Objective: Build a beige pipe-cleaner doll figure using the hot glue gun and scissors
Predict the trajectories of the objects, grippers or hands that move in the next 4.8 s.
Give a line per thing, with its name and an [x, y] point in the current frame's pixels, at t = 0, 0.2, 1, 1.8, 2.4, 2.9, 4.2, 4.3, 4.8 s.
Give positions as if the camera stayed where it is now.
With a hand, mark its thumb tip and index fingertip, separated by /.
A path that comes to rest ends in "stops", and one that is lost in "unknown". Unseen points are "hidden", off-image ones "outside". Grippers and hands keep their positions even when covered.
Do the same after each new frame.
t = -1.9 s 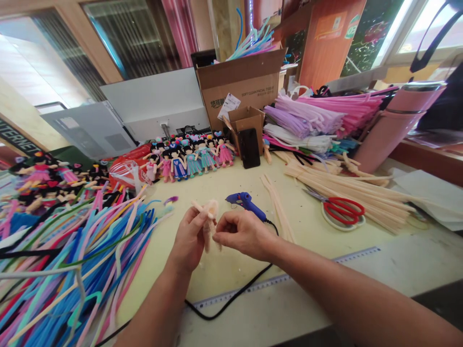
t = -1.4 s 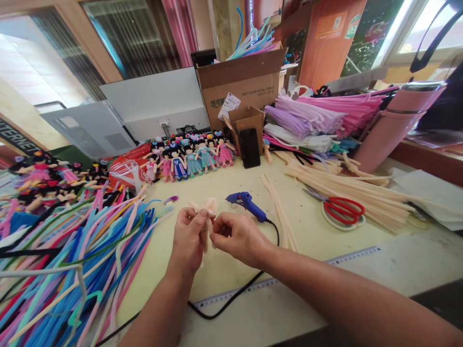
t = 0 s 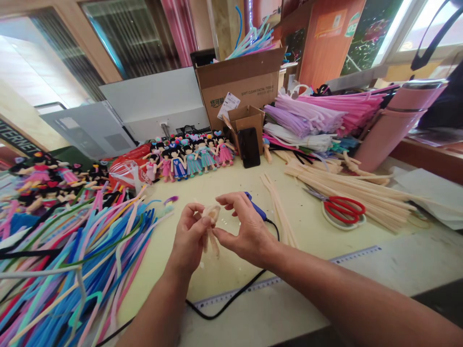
beige pipe-cleaner doll figure: [212, 222] [208, 222] [187, 212] [180, 219] [178, 215] [187, 215] stops
red-handled scissors: [336, 204] [336, 204] [336, 204] [334, 204] [206, 238] [218, 240] stops
left hand: [213, 217]/[201, 213] [211, 215]/[200, 214] [189, 204]/[180, 204] [177, 209]/[174, 209] [176, 205]/[176, 208] [186, 205]/[185, 208] [188, 203]/[188, 208] [188, 204]/[186, 209] [189, 204]/[182, 209]
right hand: [215, 228]/[215, 204] [218, 226]/[218, 202] [267, 186]/[262, 188] [324, 202]/[319, 193] [204, 238]/[209, 226] [207, 246]/[209, 238] [201, 249]/[202, 243] [202, 249]/[203, 243] [209, 251]/[206, 246]

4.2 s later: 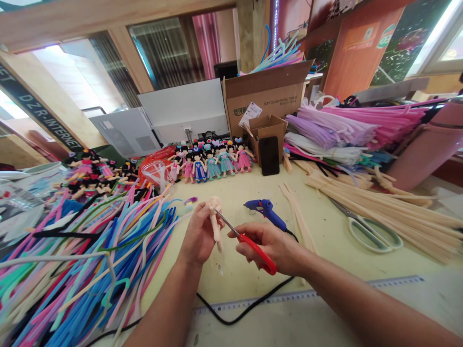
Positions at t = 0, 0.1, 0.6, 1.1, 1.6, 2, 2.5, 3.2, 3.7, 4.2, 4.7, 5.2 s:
right hand: [227, 250]/[224, 244] [228, 250]/[225, 244] [232, 252]/[228, 247] [229, 252]/[228, 249] [240, 259]/[231, 239] [241, 248]/[237, 230] [240, 250]/[238, 239] [243, 248]/[240, 247] [247, 243]/[238, 239] [248, 242]/[238, 236] stops

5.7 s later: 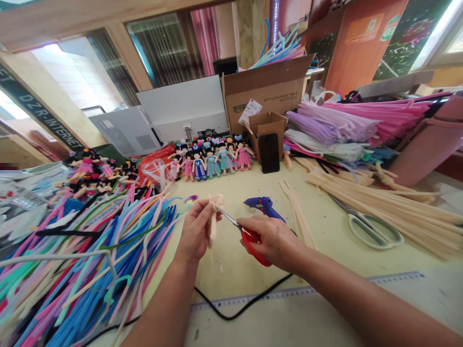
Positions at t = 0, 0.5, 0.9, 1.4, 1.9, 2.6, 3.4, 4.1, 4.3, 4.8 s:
left hand: [217, 204]/[215, 204] [218, 205]/[215, 205] [218, 206]/[216, 205] [214, 204]/[216, 203] [216, 203]/[216, 205] [218, 204]/[215, 203] [219, 204]/[214, 203] [215, 205]/[205, 200] [213, 206]/[203, 199] [210, 210]/[199, 199]
right hand: [247, 239]/[236, 231] [247, 239]/[235, 230] [247, 239]/[235, 230] [247, 238]/[236, 232] [247, 238]/[237, 233] [248, 235]/[238, 229] [247, 234]/[238, 229] [247, 232]/[237, 223] [249, 230]/[236, 223] [246, 228]/[238, 225]

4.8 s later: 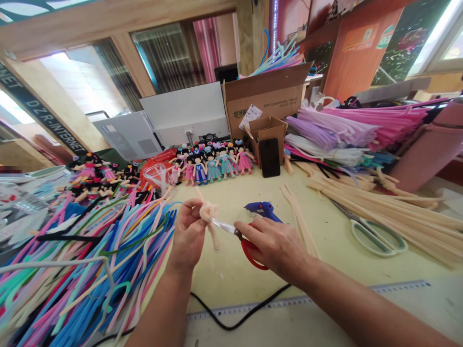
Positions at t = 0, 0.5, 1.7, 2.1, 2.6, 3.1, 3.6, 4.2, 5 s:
beige pipe-cleaner doll figure: [208, 216] [209, 215] [217, 214] [210, 212] [223, 216] [250, 242] [240, 224] stops
red-handled scissors: [245, 239] [243, 239] [249, 246] [266, 217] [320, 223] [327, 221] stops
left hand: [211, 215]/[200, 205] [213, 214]/[202, 206] [218, 212]/[210, 208] [212, 208]/[207, 205] [227, 220]/[217, 203] [252, 247]/[252, 226] [244, 229]/[236, 213] [244, 225]/[233, 218] [244, 224]/[233, 217]
right hand: [247, 234]/[239, 230] [247, 235]/[237, 231] [239, 253]/[238, 243] [257, 218]/[259, 209] [323, 219]/[323, 221] [242, 219]/[244, 220] [254, 206]/[257, 211] [244, 223]/[243, 222] [244, 223]/[246, 225]

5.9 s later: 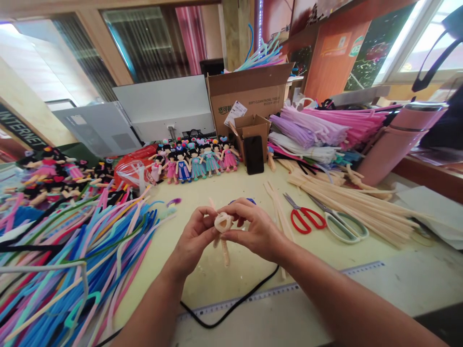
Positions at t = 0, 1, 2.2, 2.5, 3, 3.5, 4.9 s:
beige pipe-cleaner doll figure: [223, 227] [222, 214] [225, 217] [222, 213] [225, 215] [220, 213] [226, 218]
left hand: [222, 227]/[217, 218] [220, 222]/[214, 213] [222, 223]/[218, 217] [221, 222]/[212, 215] [225, 223]/[218, 217] [222, 221]/[213, 214] [233, 226]/[221, 219]
right hand: [219, 237]/[216, 219] [225, 223]/[227, 196] [234, 213]/[236, 216] [236, 204]/[235, 213] [234, 213]/[236, 217] [239, 202]/[243, 212] [235, 211]/[233, 211]

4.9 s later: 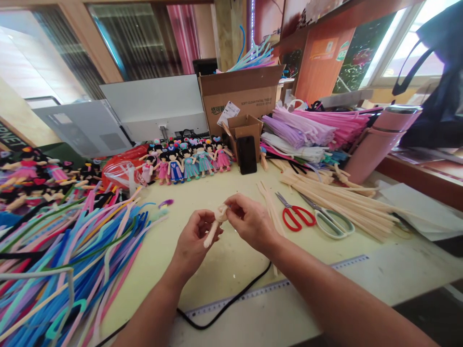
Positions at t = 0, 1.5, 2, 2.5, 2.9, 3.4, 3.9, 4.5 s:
beige pipe-cleaner doll figure: [218, 219] [218, 216] [214, 215] [209, 212] [214, 215] [215, 216] [215, 215] [202, 210]
left hand: [225, 226]/[214, 219] [221, 225]/[211, 213] [210, 223]/[201, 216] [208, 222]/[202, 204] [212, 224]/[210, 207] [215, 224]/[211, 208] [214, 225]/[209, 211] [205, 217]/[194, 204]
right hand: [227, 211]/[226, 211] [228, 210]/[223, 208] [230, 206]/[225, 201] [229, 208]/[222, 204] [224, 211]/[224, 214] [224, 209]/[224, 215] [226, 208]/[224, 212] [249, 183]/[254, 190]

